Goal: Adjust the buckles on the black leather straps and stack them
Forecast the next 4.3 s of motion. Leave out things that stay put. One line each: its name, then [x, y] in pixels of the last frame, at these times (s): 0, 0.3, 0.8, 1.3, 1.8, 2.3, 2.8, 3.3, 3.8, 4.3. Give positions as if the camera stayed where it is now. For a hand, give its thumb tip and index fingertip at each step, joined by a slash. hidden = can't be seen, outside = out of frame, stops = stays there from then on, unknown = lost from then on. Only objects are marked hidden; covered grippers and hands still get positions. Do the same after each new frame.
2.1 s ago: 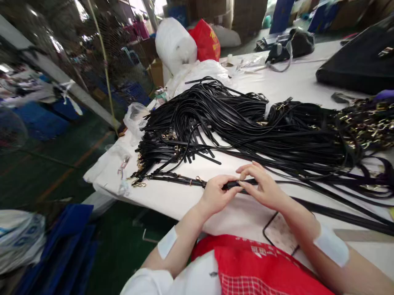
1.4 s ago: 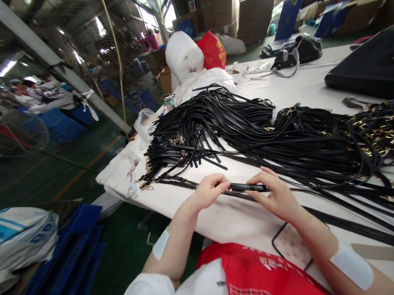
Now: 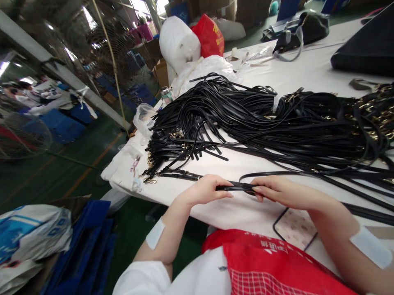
black leather strap with gold buckle: [246, 188] [247, 187] [246, 185] [246, 185] [244, 185] [246, 186] [242, 179] [239, 179] stops
left hand: [233, 197]/[236, 189] [242, 193]/[237, 186] [250, 193]/[246, 187] [247, 190]/[246, 184] [244, 192]/[242, 183] [246, 192]/[243, 182] [204, 170]/[201, 173] [182, 175]/[179, 172] [188, 167]/[184, 165] [183, 156]/[181, 159]
right hand: [252, 190]/[258, 199] [250, 185]/[257, 198] [247, 185]/[256, 196] [248, 185]/[257, 198] [249, 187]/[253, 195] [247, 189]/[254, 198] [252, 184]/[249, 179] [248, 178]/[247, 179] [245, 182]/[245, 185] [247, 178]/[245, 183]

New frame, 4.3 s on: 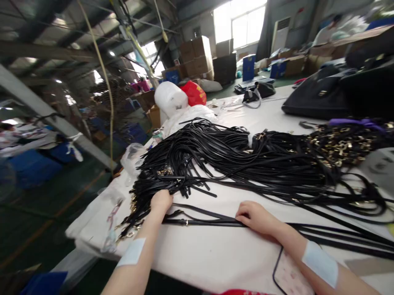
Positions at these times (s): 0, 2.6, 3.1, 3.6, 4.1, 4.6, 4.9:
black leather strap with gold buckle: [231, 220] [237, 218] [236, 218] [227, 226] [211, 227] [212, 218] [212, 218]
left hand: [174, 195]/[171, 198] [211, 221]/[203, 225] [214, 222]/[205, 229] [238, 225]/[235, 231] [223, 232]/[221, 235] [179, 186]/[177, 184] [176, 187]/[176, 184]
right hand: [240, 216]/[239, 222] outside outside [238, 220]/[230, 213] [223, 229]/[223, 235] [224, 227]/[228, 236] [224, 226]/[229, 234]

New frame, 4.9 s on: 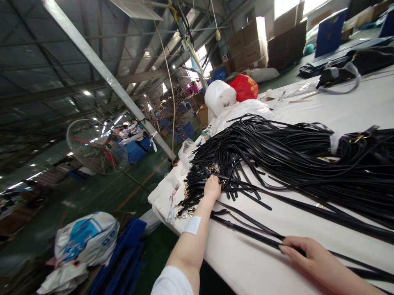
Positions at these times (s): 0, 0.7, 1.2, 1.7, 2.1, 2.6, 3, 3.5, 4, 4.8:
black leather strap with gold buckle: [295, 205] [287, 207] [282, 216] [300, 223] [335, 228] [342, 244] [331, 243] [328, 243] [337, 252] [347, 264]
left hand: [220, 186]/[220, 183] [265, 185]/[262, 187] [254, 187]/[264, 196] [293, 213]/[295, 223] [318, 237]/[311, 241] [311, 236]/[314, 241] [311, 238]/[311, 241] [317, 248]/[315, 240] [334, 258]/[332, 249] [336, 263]/[334, 253]
right hand: [280, 249]/[286, 262] [304, 218]/[298, 230] [303, 221]/[300, 234] [305, 222]/[302, 232] [318, 225]/[300, 218] [352, 240]/[332, 235] [344, 243]/[328, 237] [343, 249]/[326, 236] unknown

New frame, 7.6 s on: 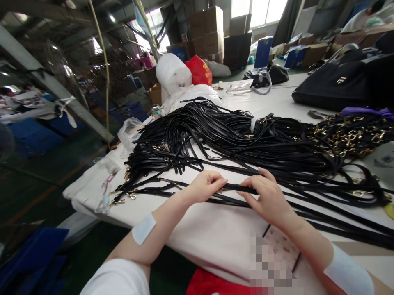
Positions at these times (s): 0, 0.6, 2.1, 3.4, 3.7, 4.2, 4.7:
black leather strap with gold buckle: [239, 188] [238, 195] [250, 196] [249, 187] [251, 190] [245, 192] [247, 191]
left hand: [228, 182]/[222, 191] [234, 209]/[228, 197] [246, 207]/[247, 197] [252, 195]/[248, 186] [253, 198]/[251, 190] [245, 198]/[242, 191] [245, 198]/[242, 190]
right hand: [241, 191]/[243, 190] [246, 195]/[237, 196] [248, 183]/[262, 202] unknown

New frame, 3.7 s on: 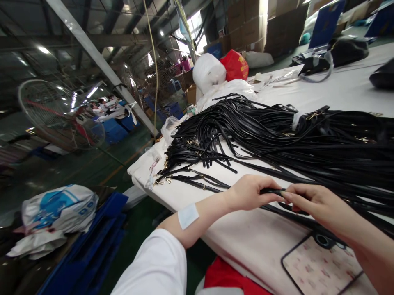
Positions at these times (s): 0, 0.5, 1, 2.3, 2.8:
black leather strap with gold buckle: [280, 193] [272, 194] [275, 192] [270, 192] [264, 191]
left hand: [281, 202]/[280, 193] [272, 199]/[269, 193] [271, 199]/[268, 191] [242, 183]/[222, 184] [201, 172]/[194, 171]
right hand: [279, 193]/[285, 206] [275, 195]/[278, 207] [277, 198]/[275, 206] [278, 199]/[276, 201] [278, 196]/[277, 200]

